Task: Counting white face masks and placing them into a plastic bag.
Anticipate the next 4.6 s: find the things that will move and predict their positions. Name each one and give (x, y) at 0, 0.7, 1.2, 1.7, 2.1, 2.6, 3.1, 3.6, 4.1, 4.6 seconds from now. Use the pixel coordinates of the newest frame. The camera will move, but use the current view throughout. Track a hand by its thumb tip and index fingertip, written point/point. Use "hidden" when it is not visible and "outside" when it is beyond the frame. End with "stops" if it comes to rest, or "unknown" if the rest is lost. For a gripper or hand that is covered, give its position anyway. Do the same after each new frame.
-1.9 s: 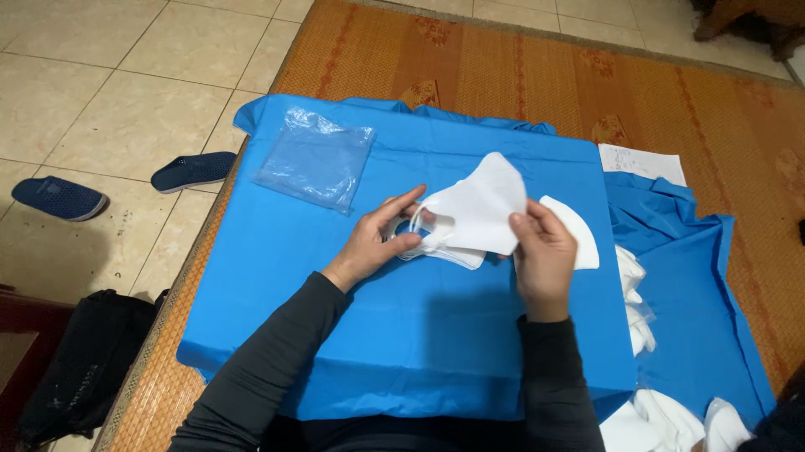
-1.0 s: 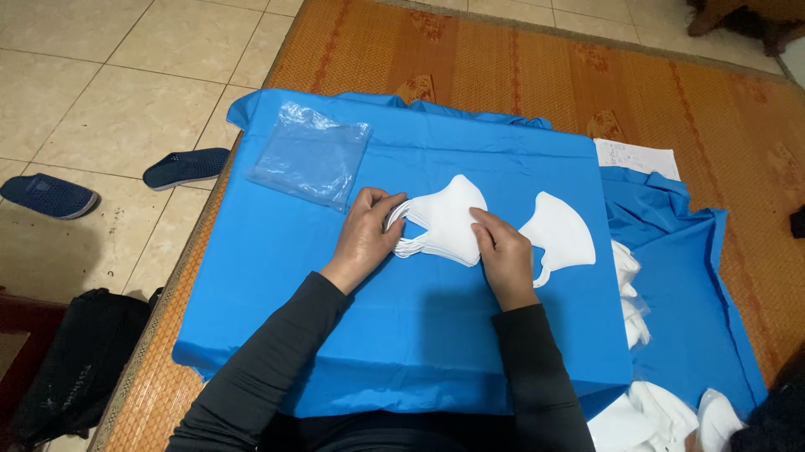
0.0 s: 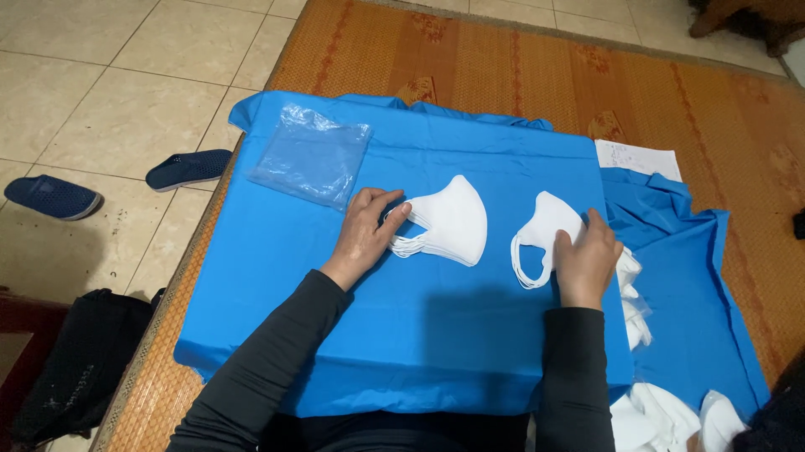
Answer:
white face mask: (555, 227) (551, 227) (550, 227) (551, 228) (551, 227) (553, 227) (517, 210) (454, 209) (447, 217) (449, 220)
left hand: (410, 206)/(402, 194) (410, 205)/(403, 196) (411, 208)/(403, 197) (410, 209)/(403, 197) (411, 209)/(403, 197) (410, 210)/(402, 195) (425, 250)/(425, 180) (397, 212)/(401, 184) (400, 226)/(402, 199) (400, 228)/(403, 203)
right hand: (560, 237)/(590, 212) (557, 237)/(581, 225) (558, 238)/(577, 226) (559, 238)/(579, 220) (556, 237)/(580, 230) (590, 232)/(593, 228) (563, 219)/(566, 210) (491, 222)/(496, 201) (482, 228)/(472, 209) (486, 234)/(480, 211)

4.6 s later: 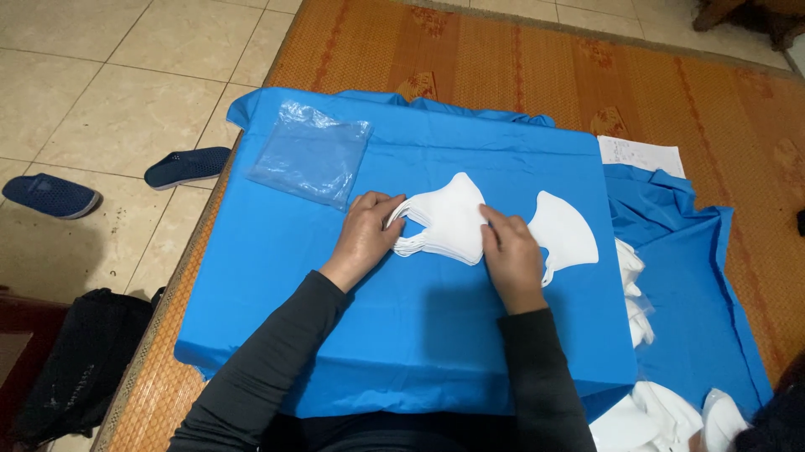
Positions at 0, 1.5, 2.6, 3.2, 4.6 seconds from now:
white face mask: (565, 231) (555, 229) (453, 211) stops
left hand: (400, 225)/(404, 199) (414, 212)/(405, 187) (403, 211)/(406, 188) (396, 218)/(403, 197) (405, 197)/(393, 184)
right hand: (488, 230)/(482, 208) (588, 231)/(591, 225) (482, 227)/(484, 202) (479, 229)/(469, 214) (578, 247)/(595, 222)

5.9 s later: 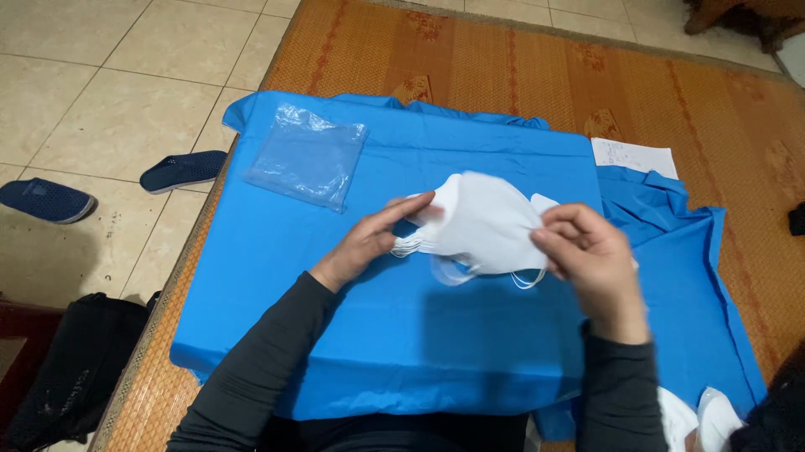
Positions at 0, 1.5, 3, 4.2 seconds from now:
white face mask: (488, 226) (448, 216) hidden hidden
white face mask: (545, 206) (545, 206) (463, 205) hidden
stack of white face masks: (433, 226) (433, 226) (433, 226) (449, 223)
left hand: (389, 243)/(430, 197) (397, 221)/(403, 197) (405, 219)/(402, 181) (448, 217)/(430, 197)
right hand: (539, 233)/(545, 216) (479, 235)/(473, 215) (500, 219)/(504, 193) (471, 237)/(493, 213)

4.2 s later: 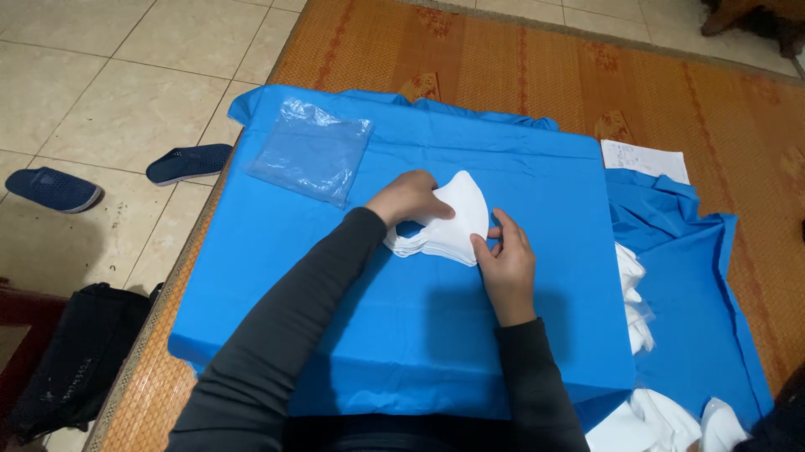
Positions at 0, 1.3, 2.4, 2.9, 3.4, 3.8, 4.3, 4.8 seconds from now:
stack of white face masks: (453, 222) (440, 252) (450, 257) (450, 259) (444, 259) (437, 270) (427, 274) (430, 273)
left hand: (452, 216)/(434, 194) (421, 279)/(422, 236) (428, 276)/(431, 238) (433, 275)/(430, 243) (433, 280)/(423, 245) (378, 299)/(383, 250) (316, 206)/(317, 193) (280, 182)/(276, 177)
right hand: (476, 236)/(498, 212) (452, 276)/(473, 222) (454, 279)/(498, 230) (463, 288)/(509, 239) (439, 290)/(472, 228) (462, 275)/(466, 246) (451, 278)/(457, 249) (449, 278)/(454, 251)

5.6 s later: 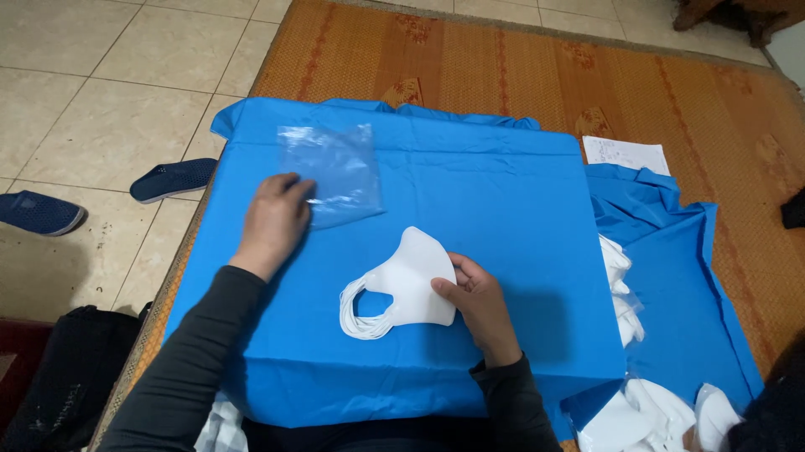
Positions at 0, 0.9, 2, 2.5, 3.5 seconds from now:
stack of white face masks: (411, 280) (405, 274) (409, 273) (401, 266) (419, 219)
clear plastic bag: (331, 175) (423, 202) (430, 204) (424, 204) (417, 194)
left hand: (304, 205)/(312, 185) (385, 222)/(387, 217) (392, 243)/(380, 233) (386, 250)/(382, 240) (366, 243)/(370, 220)
right hand: (435, 282)/(438, 255) (421, 270)/(429, 231) (436, 264)/(431, 246) (397, 329)/(414, 241) (436, 233)/(411, 196)

